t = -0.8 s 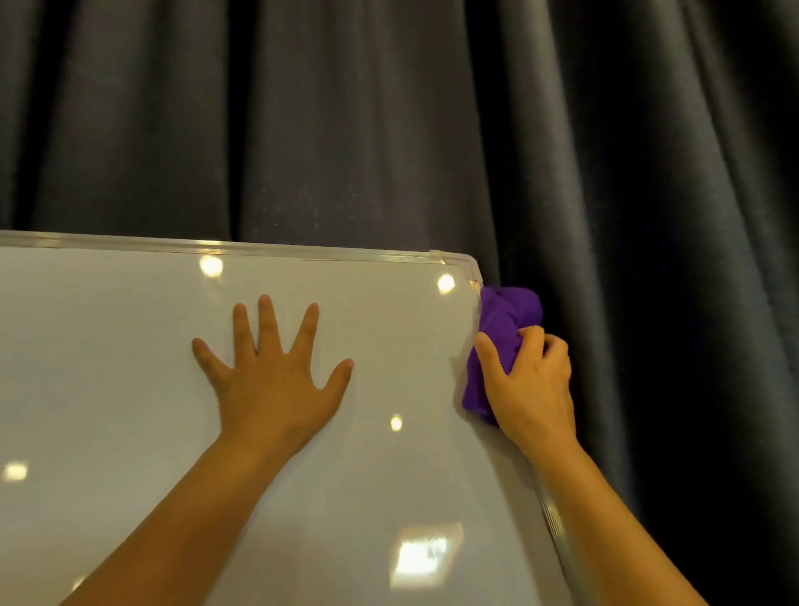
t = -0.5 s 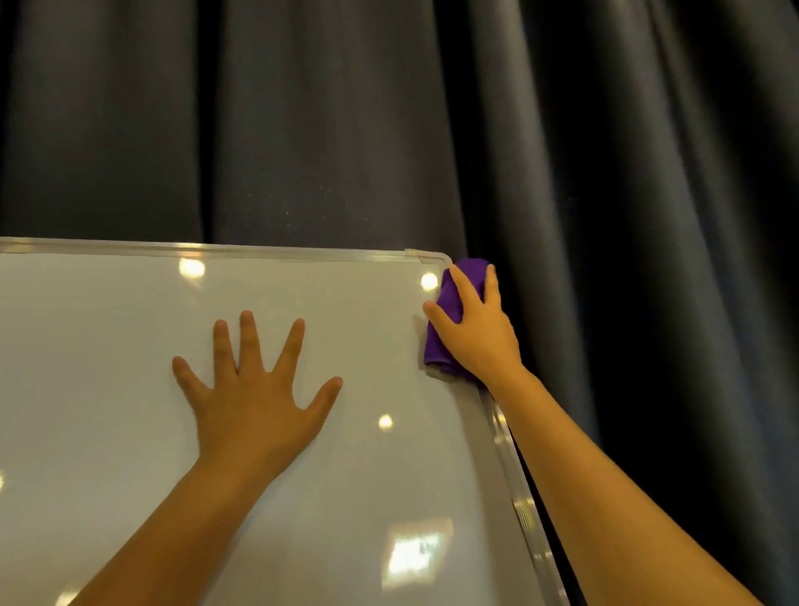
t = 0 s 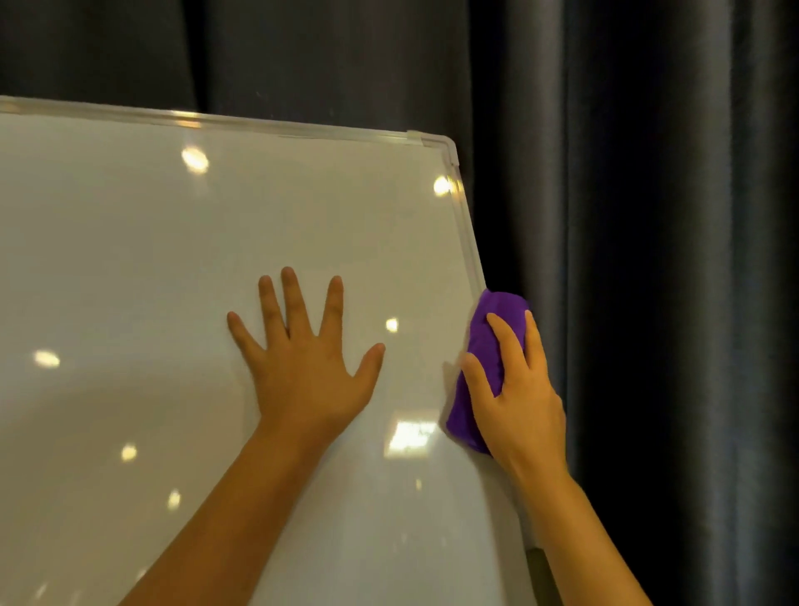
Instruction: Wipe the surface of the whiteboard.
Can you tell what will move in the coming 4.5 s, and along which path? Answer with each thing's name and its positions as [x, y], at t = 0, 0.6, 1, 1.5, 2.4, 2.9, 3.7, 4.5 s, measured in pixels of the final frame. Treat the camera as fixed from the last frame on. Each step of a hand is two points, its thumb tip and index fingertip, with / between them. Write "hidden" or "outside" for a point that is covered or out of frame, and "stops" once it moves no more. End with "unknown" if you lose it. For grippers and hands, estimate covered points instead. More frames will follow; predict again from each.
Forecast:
purple cloth: [487, 362] [484, 402] [486, 354] [498, 450] outside outside outside outside
left hand: [377, 338]/[329, 272] [382, 402]/[333, 334] [397, 424]/[345, 356] [393, 478]/[345, 400] [387, 569]/[373, 478] outside outside outside
right hand: [468, 359]/[496, 309] [471, 395]/[496, 345] [476, 339]/[501, 294] [486, 441]/[523, 389] outside outside outside outside

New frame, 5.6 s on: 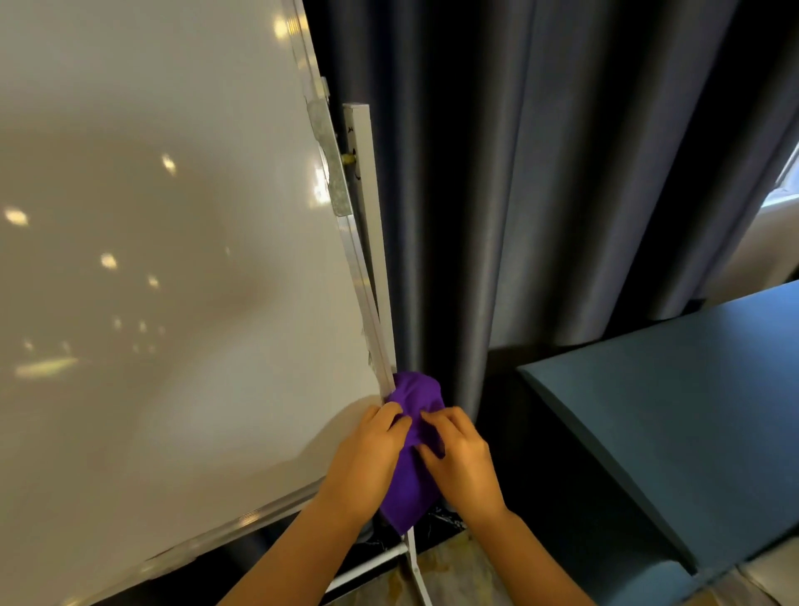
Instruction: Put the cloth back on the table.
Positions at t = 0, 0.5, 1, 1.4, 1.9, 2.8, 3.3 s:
purple cloth: [412, 450] [441, 518] [595, 427] outside outside [768, 417] [714, 448]
left hand: [402, 427]/[411, 401] [425, 476]/[433, 459] [560, 338]/[577, 316] outside outside [729, 379]/[733, 371] [687, 429]/[688, 421]
right hand: [418, 448]/[421, 415] [455, 471]/[448, 456] [639, 337]/[609, 320] outside outside [790, 381]/[756, 376] [737, 429]/[704, 419]

